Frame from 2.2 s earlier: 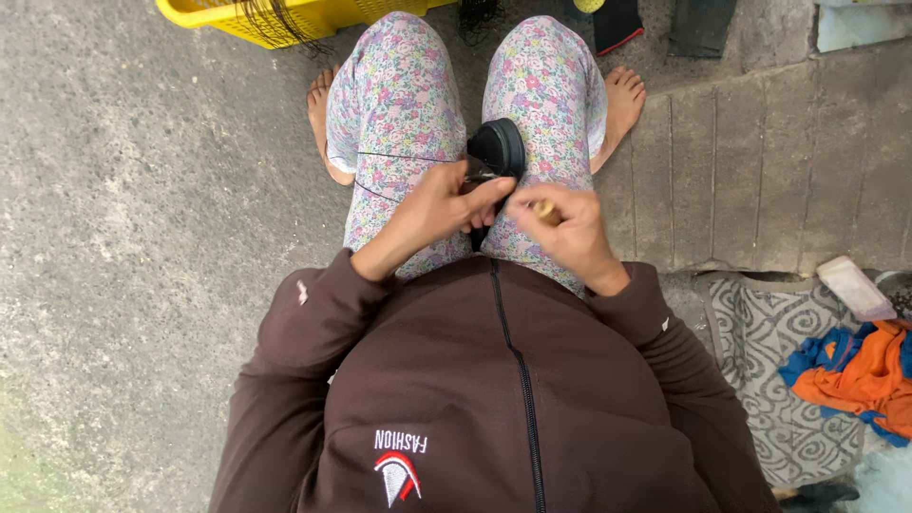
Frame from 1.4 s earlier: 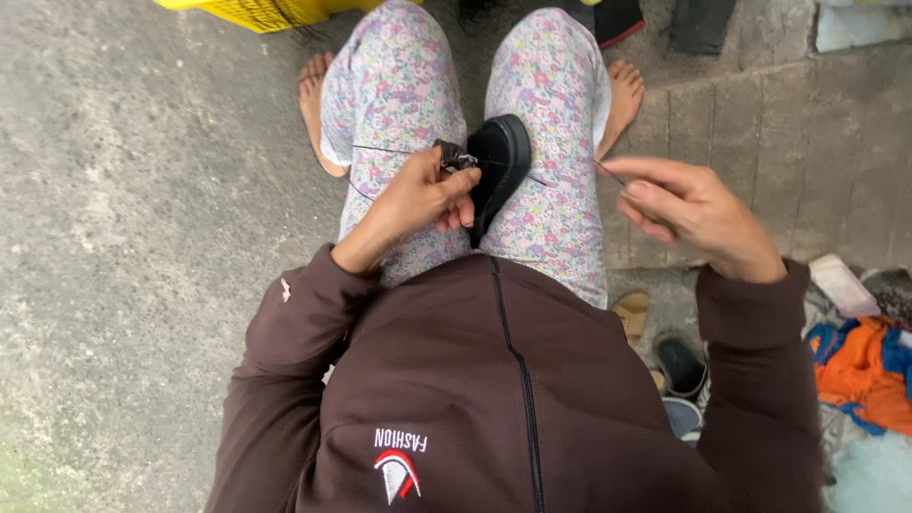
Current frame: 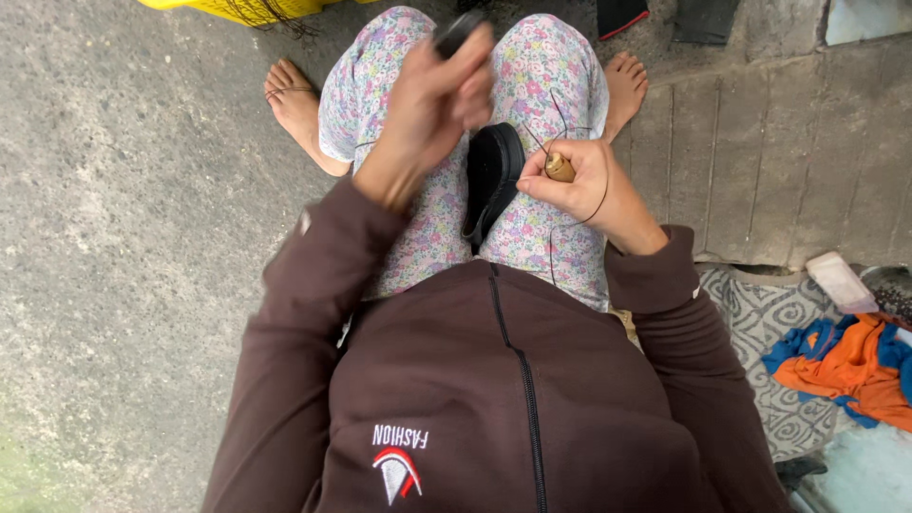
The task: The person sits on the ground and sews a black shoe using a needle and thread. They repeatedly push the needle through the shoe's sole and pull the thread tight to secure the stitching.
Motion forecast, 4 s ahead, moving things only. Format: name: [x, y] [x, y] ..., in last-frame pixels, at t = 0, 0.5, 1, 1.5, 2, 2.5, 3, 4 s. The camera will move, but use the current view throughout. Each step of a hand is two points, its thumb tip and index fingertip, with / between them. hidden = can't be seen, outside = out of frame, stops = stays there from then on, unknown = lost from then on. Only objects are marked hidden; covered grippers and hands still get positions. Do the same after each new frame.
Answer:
black slide sandal: [493, 174] [493, 174] [493, 174] [493, 174] [495, 179] [495, 182] [499, 178] [516, 178]
wooden-handled sewing awl: [557, 165] [567, 185] [614, 221] [572, 193] [569, 187] [565, 178] [563, 175] [571, 190]
black sewing thread: [556, 128] [553, 140] [406, 158] [403, 155] [346, 139] [346, 139] [366, 151] [403, 176]
left hand: [491, 56]/[478, 64] [500, 106]/[521, 116] [149, 13]/[173, 22] [275, 84]/[266, 73] [512, 166]/[459, 144] [522, 160]/[469, 137] [480, 204]/[457, 195] [519, 206]/[512, 188]
right hand: [521, 189]/[529, 194] [526, 214]/[536, 213] [596, 236]/[579, 205] [555, 206]/[531, 175] [563, 198]/[530, 177] [547, 191]/[528, 177] [553, 195]/[535, 179] [559, 200]/[538, 189]

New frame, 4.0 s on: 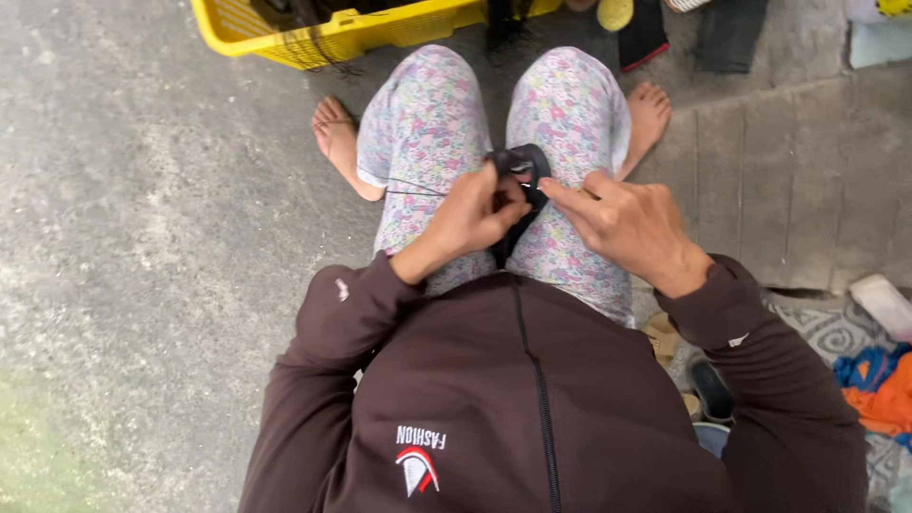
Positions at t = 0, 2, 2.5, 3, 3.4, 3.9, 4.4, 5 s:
black slide sandal: [524, 188] [504, 190] stops
wooden-handled sewing awl: [577, 197] hidden [562, 187] [562, 164] [575, 169] [652, 170] [610, 203] [574, 190]
black sewing thread: [420, 190] [498, 182] [421, 167] [546, 154] [539, 193] [454, 147] [423, 193] [494, 188]
left hand: [529, 215]/[522, 197] [479, 189]/[487, 179] [500, 203]/[495, 208] [529, 38]/[514, 57] [503, 153]/[510, 179] [429, 153]/[422, 154] [212, 182]/[189, 153] [515, 176]/[477, 169]

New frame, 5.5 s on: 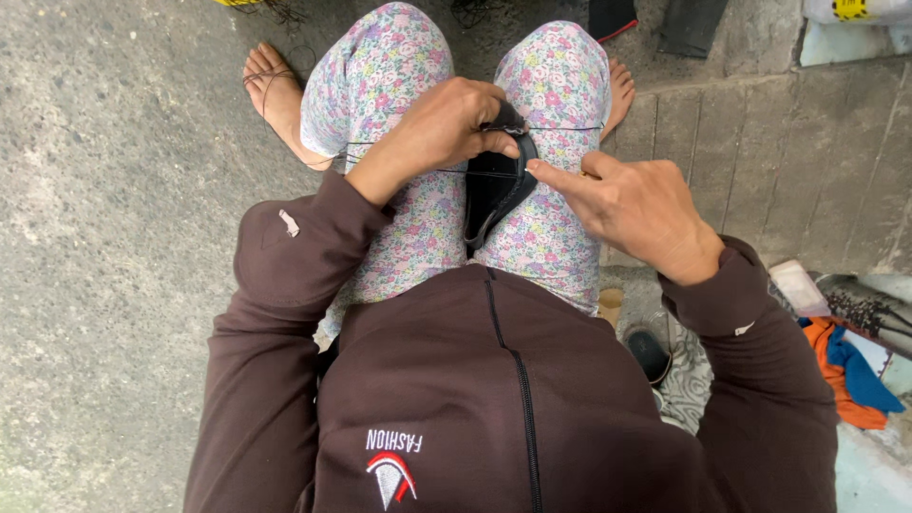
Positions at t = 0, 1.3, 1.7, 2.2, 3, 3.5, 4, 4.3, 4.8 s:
wooden-handled sewing awl: [573, 178] [570, 182] [586, 183] [590, 186] [551, 202] [659, 165] [590, 167] [558, 168] [572, 149]
black sewing thread: [477, 172] [393, 161] [403, 165] [410, 158] [402, 155] [565, 162] [551, 176] [404, 141] [548, 156]
left hand: [521, 162]/[466, 138] [486, 185]/[483, 187] [514, 194]/[510, 164] [472, 211]/[480, 210] [506, 191]/[501, 197] [491, 188]/[481, 193] [480, 184]/[490, 179] [488, 191]/[482, 191] [517, 56]/[509, 71]
right hand: [567, 193]/[534, 174] [558, 184]/[538, 176] [592, 200]/[549, 178] [547, 203]/[550, 179] [539, 216]/[536, 195] [666, 171]/[652, 152] [639, 163]/[645, 125] [543, 183]/[539, 162] [532, 187]/[533, 189]

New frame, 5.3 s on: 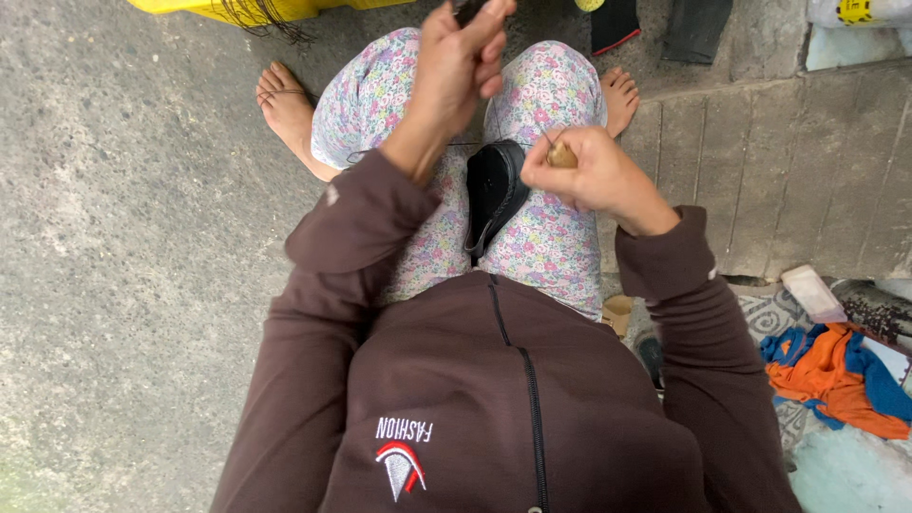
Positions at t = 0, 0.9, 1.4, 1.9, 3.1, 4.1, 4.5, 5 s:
black slide sandal: [496, 188] [495, 221] [495, 206] [504, 201] stops
wooden-handled sewing awl: [560, 154] [584, 238] [555, 224] [562, 211] [568, 235] [561, 227] [561, 228] [574, 240]
black sewing thread: [470, 144] [385, 239] [314, 215] [342, 281] [424, 243] [375, 191] [374, 220] [381, 211]
left hand: [505, 12]/[508, 22] [337, 271]/[336, 254] [164, 219]/[135, 208] [111, 224]/[95, 200] [493, 199]/[474, 182] [491, 234]/[471, 227] [503, 252]/[512, 252] [504, 245]/[505, 219]
right hand: [523, 179]/[535, 181] [562, 234]/[573, 204] [528, 225]/[547, 202] [530, 238]/[525, 209] [554, 245]/[535, 222] [546, 232]/[526, 221] [545, 234]/[525, 223] [560, 248]/[528, 226]

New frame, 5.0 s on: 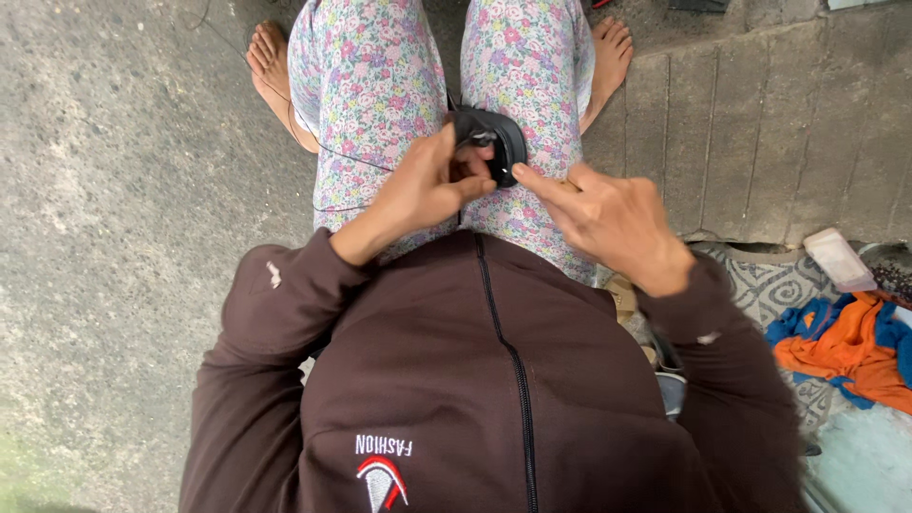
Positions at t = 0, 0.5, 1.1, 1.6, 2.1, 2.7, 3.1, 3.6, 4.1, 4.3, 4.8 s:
wooden-handled sewing awl: [564, 187] [587, 203] [543, 193] [560, 181] [575, 171] [562, 177] [554, 181] [552, 161] [592, 160] [689, 166] [609, 190]
black sewing thread: [356, 160] [383, 147] [379, 145] [592, 156] [397, 147] [532, 174] [528, 175] [518, 171] [541, 173] [375, 108] [378, 146]
left hand: [490, 196]/[490, 166] [470, 190]/[463, 190] [488, 183]/[488, 188] [470, 166]/[476, 163] [466, 186]/[469, 194] [474, 203]/[472, 202] [465, 203]/[468, 199] outside [516, 162]/[526, 160] outside unknown
right hand: [550, 197]/[515, 174] [551, 215]/[552, 185] [532, 206]/[526, 192] outside/[908, 122] [560, 174]/[556, 146] [627, 138]/[636, 111] [539, 188]/[533, 171] [517, 183]/[521, 186] [546, 187]/[550, 180] [642, 180]/[637, 169] [615, 196]/[581, 177]

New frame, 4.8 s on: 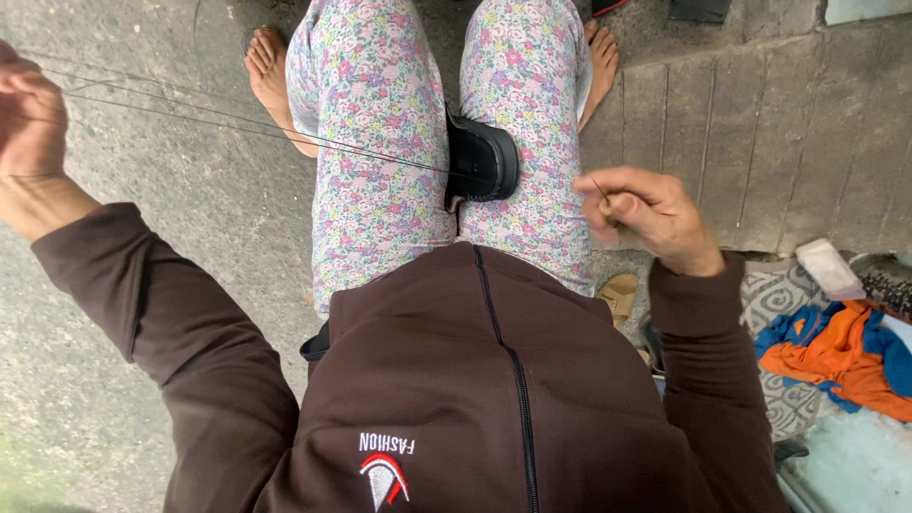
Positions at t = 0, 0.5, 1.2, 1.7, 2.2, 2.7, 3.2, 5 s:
wooden-handled sewing awl: [606, 207] [562, 194] [565, 187] [562, 187] [554, 211] [548, 199] [586, 208] hidden
black sewing thread: [376, 155] [377, 174] [316, 151] [316, 151] [335, 162] [350, 189] [354, 190] [578, 182]
right hand: [611, 213]/[578, 192] [552, 201]/[521, 180] [553, 201]/[523, 176] [555, 187]/[517, 179] [537, 216]/[519, 200] [539, 204]/[517, 192] [581, 218]/[537, 195] [894, 185]/[878, 163]

